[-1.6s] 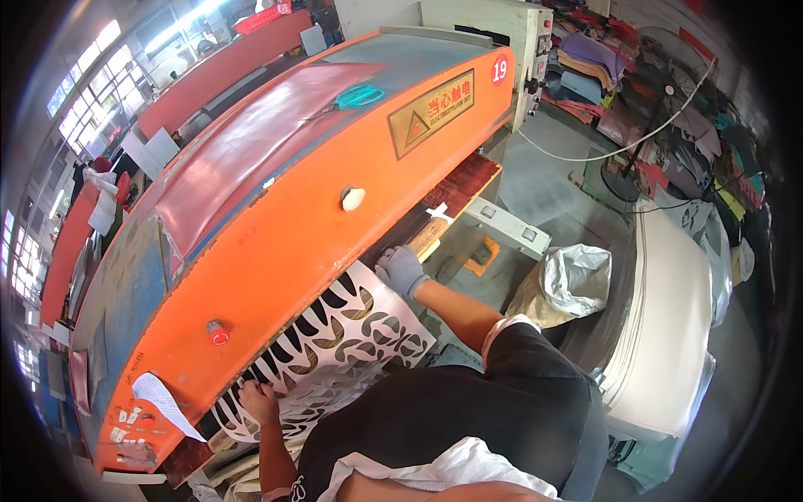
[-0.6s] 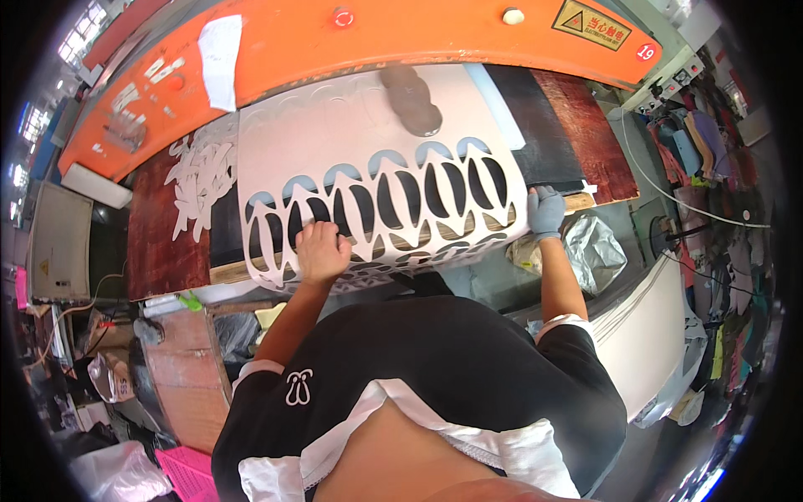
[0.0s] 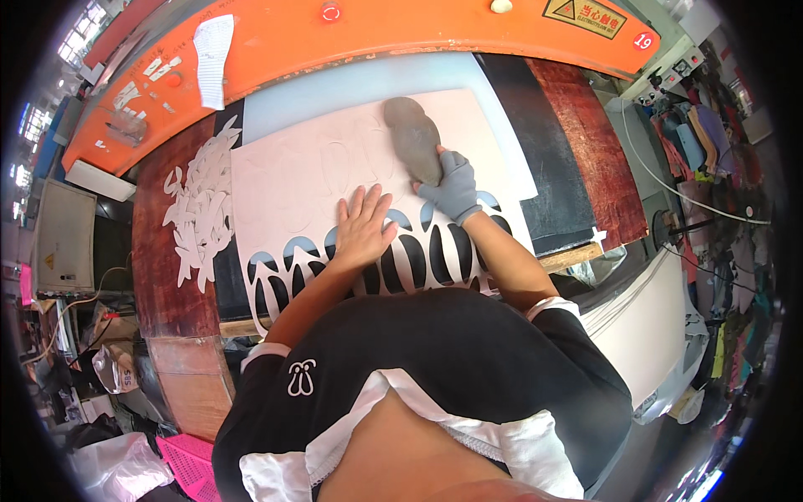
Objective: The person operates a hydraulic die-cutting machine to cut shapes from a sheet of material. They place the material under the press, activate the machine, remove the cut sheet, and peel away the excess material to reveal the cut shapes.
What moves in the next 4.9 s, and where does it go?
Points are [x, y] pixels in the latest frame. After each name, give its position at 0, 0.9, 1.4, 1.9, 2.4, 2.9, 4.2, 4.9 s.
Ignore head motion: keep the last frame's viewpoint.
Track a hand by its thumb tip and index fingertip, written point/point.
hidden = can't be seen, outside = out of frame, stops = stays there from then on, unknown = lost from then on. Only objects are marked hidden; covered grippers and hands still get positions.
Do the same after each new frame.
pale pink sheet with cutouts: [370, 207] [370, 207] [374, 230] [377, 235] [374, 253] [392, 254] [411, 346] [411, 346]
sole-shaped metal cutting die: [413, 141] [455, 138] [457, 136] [457, 136] hidden hidden [534, 298] [616, 308]
sliding press table with white cutting board: [389, 169] [389, 169] [381, 189] [387, 211] [373, 250] [386, 224] [396, 261] [396, 261]
left hand: [392, 225]/[386, 194] [389, 227]/[384, 199] [338, 307]/[337, 296] [338, 280]/[329, 278] [331, 268]/[325, 269] [346, 259]/[335, 257] [415, 436]/[411, 437] [404, 449]/[398, 448]
right hand: [417, 185]/[440, 147] [457, 181]/[474, 144] [530, 238]/[537, 236] [523, 211]/[531, 203] [550, 215]/[547, 215] [547, 204]/[548, 201] [519, 316]/[549, 281] [597, 314]/[619, 294]

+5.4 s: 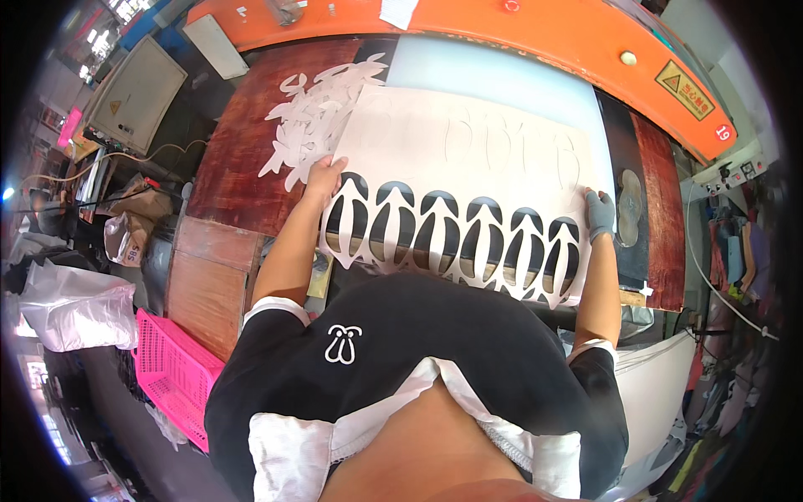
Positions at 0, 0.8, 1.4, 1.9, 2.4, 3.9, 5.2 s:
pale pink sheet with cutouts: [458, 188] [398, 147] [401, 145] [412, 147] [407, 141] [410, 133] [426, 136]
left hand: [345, 160]/[345, 167] [392, 186]/[395, 173] [398, 99]/[398, 98] [385, 99]/[378, 87] [400, 104]/[391, 94] [409, 71]/[398, 49] [388, 67]/[382, 57]
right hand: [587, 190]/[598, 190] [401, 114]/[407, 112] [396, 119]/[393, 120] [410, 112]/[406, 116] [406, 110]/[403, 113] [407, 83]/[404, 74] [442, 96]/[434, 83]

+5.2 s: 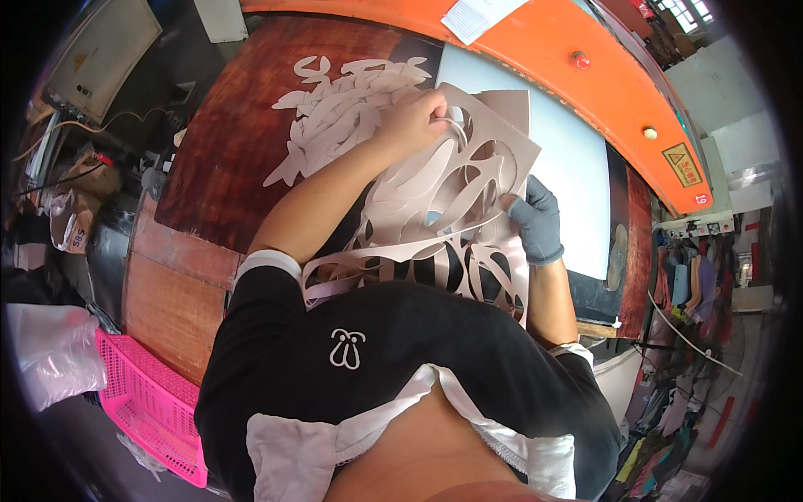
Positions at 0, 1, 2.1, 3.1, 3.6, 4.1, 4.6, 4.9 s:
pale pink sheet with cutouts: [452, 195] [463, 200] [455, 193] [466, 200] [473, 209] [476, 210] [474, 207] [475, 203]
left hand: [442, 123]/[438, 106] [434, 204]/[423, 147] [407, 173]/[406, 138] [387, 120]/[389, 125] [435, 124]/[430, 120] [480, 108]/[481, 111] [412, 105]/[402, 83] [406, 208]/[398, 192]
right hand: [505, 199]/[500, 180] [512, 219]/[507, 199] [511, 213]/[507, 193] [526, 253]/[529, 236] [526, 264]/[530, 248] [526, 274]/[532, 252] [527, 268]/[532, 252] [528, 256]/[532, 237]

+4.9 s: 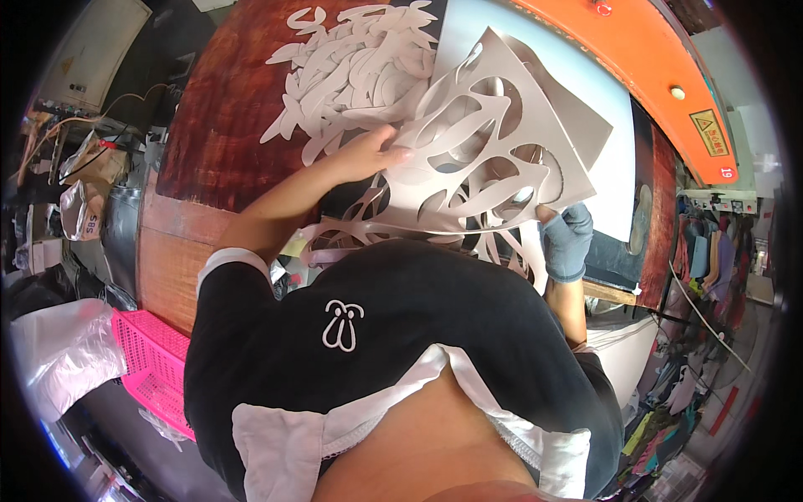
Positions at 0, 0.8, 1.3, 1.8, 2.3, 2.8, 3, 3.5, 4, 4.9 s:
left hand: [409, 156]/[402, 139] [351, 66]/[335, 57] [401, 139]/[412, 125] [447, 58]/[445, 37] [501, 72]/[534, 100] [485, 69]/[501, 82] [476, 69]/[485, 84] [449, 67]/[469, 65] [447, 73]/[462, 83] [449, 85]/[451, 67]
right hand: [540, 211]/[545, 191] [539, 208]/[541, 186] [547, 223]/[552, 207] [542, 237]/[549, 216] [499, 263]/[500, 261] [528, 264]/[533, 253] [532, 252]/[538, 241] [538, 258]/[548, 231] [545, 247]/[550, 225] [543, 257]/[549, 234]

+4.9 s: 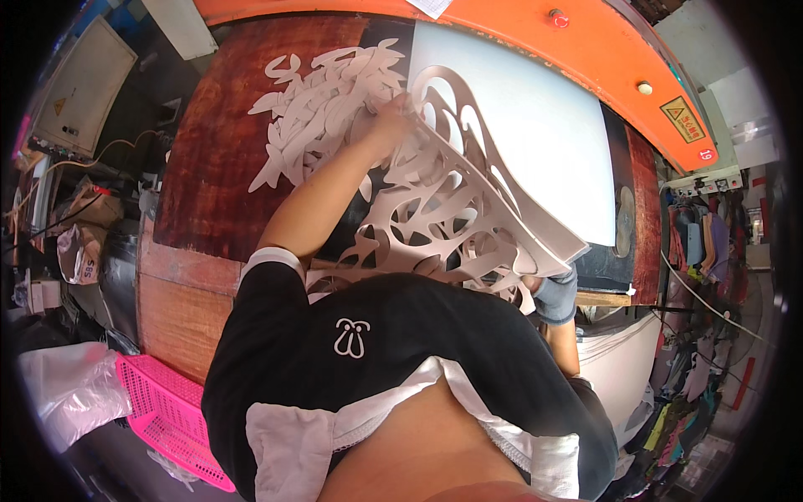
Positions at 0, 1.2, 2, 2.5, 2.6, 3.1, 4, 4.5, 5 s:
pale pink sheet with cutouts: [462, 195] [433, 225] [464, 190] [450, 183] [447, 189] [419, 175] [402, 177] [407, 173] [394, 182]
left hand: [421, 123]/[421, 105] [449, 150]/[445, 144] [435, 85]/[450, 101] [398, 114]/[399, 93] [399, 146]/[398, 99] [414, 193]/[422, 160] [452, 170]/[459, 151] [437, 180]/[428, 181] [430, 183]/[416, 189]
right hand: [522, 278]/[526, 255] [492, 304]/[484, 295] [531, 246]/[535, 227] [520, 186]/[516, 176] [534, 177]/[530, 173] [545, 175]/[539, 169] [476, 207]/[471, 188] [468, 190]/[469, 180] [432, 141]/[434, 121]

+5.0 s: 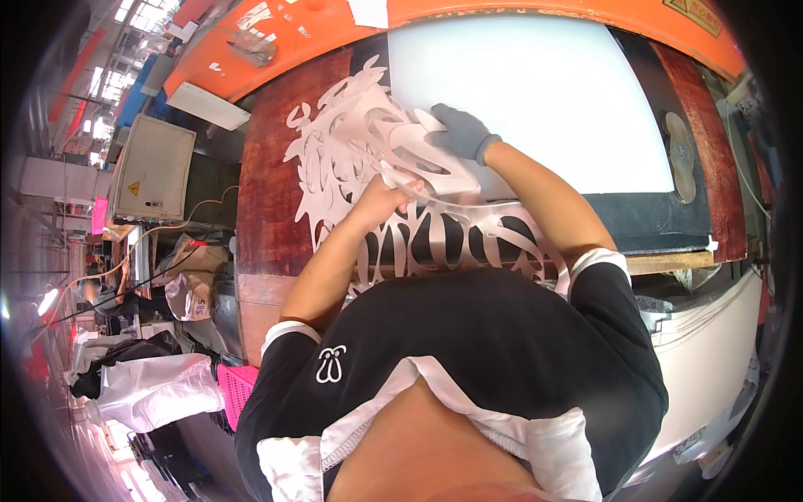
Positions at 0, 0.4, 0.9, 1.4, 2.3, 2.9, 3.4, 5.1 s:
pale pink sheet with cutouts: [401, 188] [402, 180] [396, 183] [392, 186] [426, 174] [439, 182] [440, 186] [420, 177]
small pink cut piece: [424, 123] [436, 107] [470, 71] hidden hidden hidden hidden hidden
bunch of pink cut pieces: hidden hidden hidden hidden [492, 110] [413, 145] [430, 162] [430, 162]
left hand: [421, 181]/[418, 189] [423, 193]/[420, 197] [421, 200]/[420, 204] [442, 209]/[441, 202] [503, 182]/[497, 157] [410, 130]/[426, 125] [448, 166]/[449, 155] [430, 187]/[425, 173]
right hand: [430, 139]/[431, 119] [444, 128]/[448, 117] [448, 83]/[458, 84] [397, 77]/[411, 60] [529, 166]/[521, 162] [560, 145]/[558, 139] [503, 149]/[512, 147] [513, 145]/[514, 161]

